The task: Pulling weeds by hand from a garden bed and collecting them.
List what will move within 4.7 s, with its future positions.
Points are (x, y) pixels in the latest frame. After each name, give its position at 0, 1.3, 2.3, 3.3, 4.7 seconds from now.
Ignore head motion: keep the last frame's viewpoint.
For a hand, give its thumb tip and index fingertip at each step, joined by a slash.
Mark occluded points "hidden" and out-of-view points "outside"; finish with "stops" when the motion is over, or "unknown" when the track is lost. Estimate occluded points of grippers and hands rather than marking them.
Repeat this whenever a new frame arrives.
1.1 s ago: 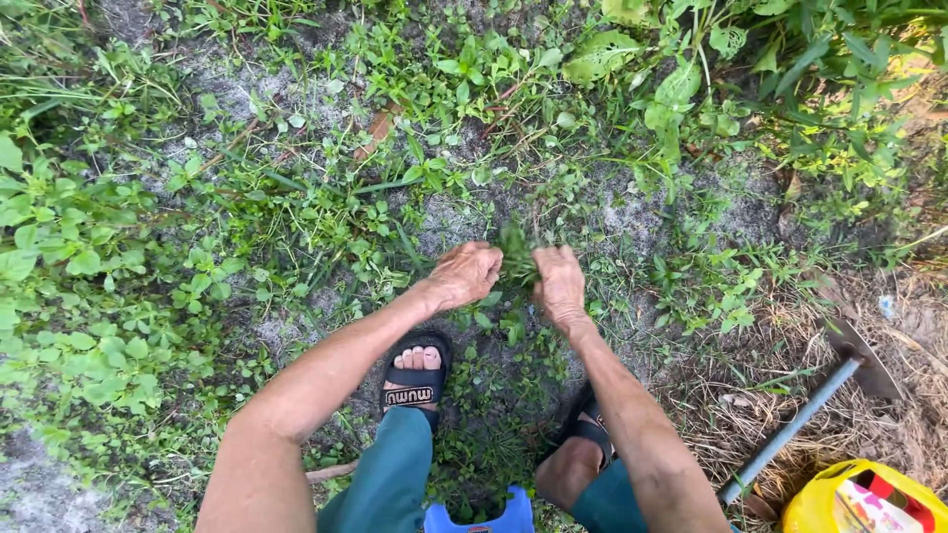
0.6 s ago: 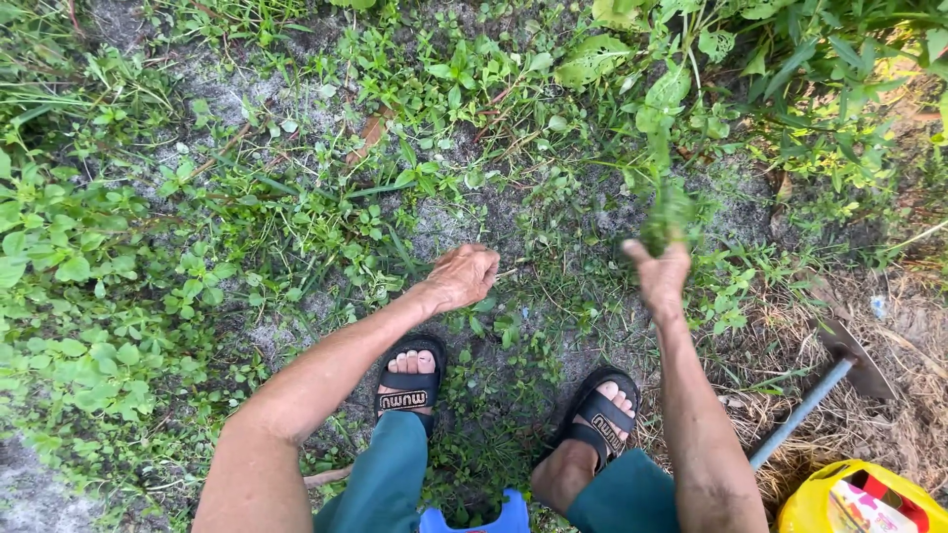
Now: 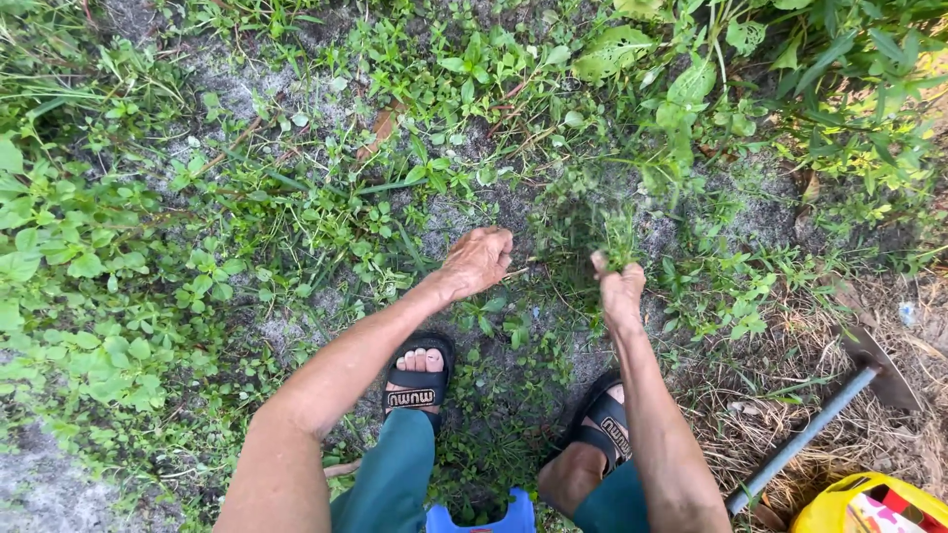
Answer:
bunch of green weeds: (619, 241) (528, 269) (592, 241) (639, 242) (561, 265)
left hand: (502, 261)/(507, 260) (500, 260)/(503, 251) (508, 263)/(513, 260) (503, 262)/(509, 259) (544, 249)/(550, 247)
right hand: (593, 254)/(594, 246) (536, 278)/(522, 243) (605, 245)/(598, 239) (629, 265)/(628, 243) (574, 272)/(571, 273)

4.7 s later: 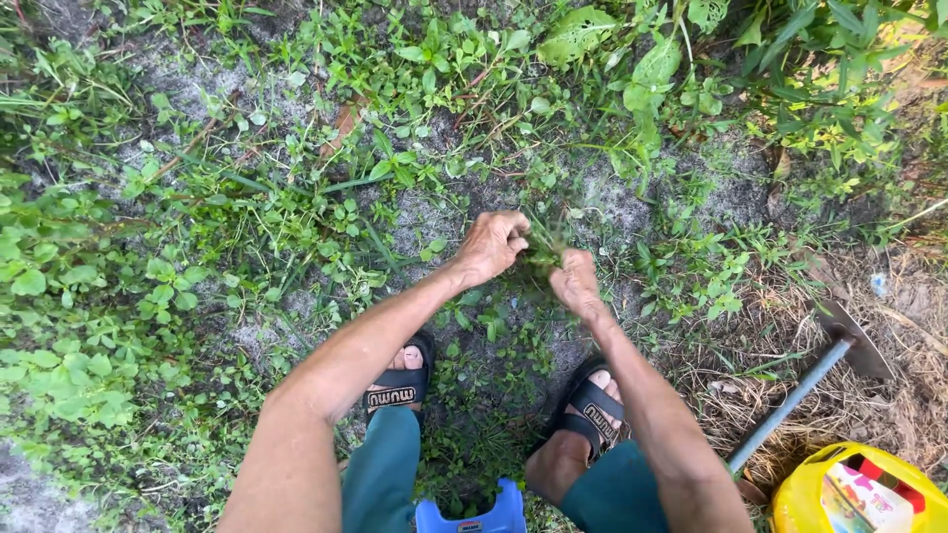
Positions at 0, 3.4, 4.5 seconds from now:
bunch of green weeds: (541, 255) (659, 205) (632, 267)
left hand: (522, 239)/(528, 237) (508, 272)/(523, 267) (505, 274)/(518, 275)
right hand: (554, 261)/(551, 262) (638, 227)/(643, 220) (640, 292)/(636, 273)

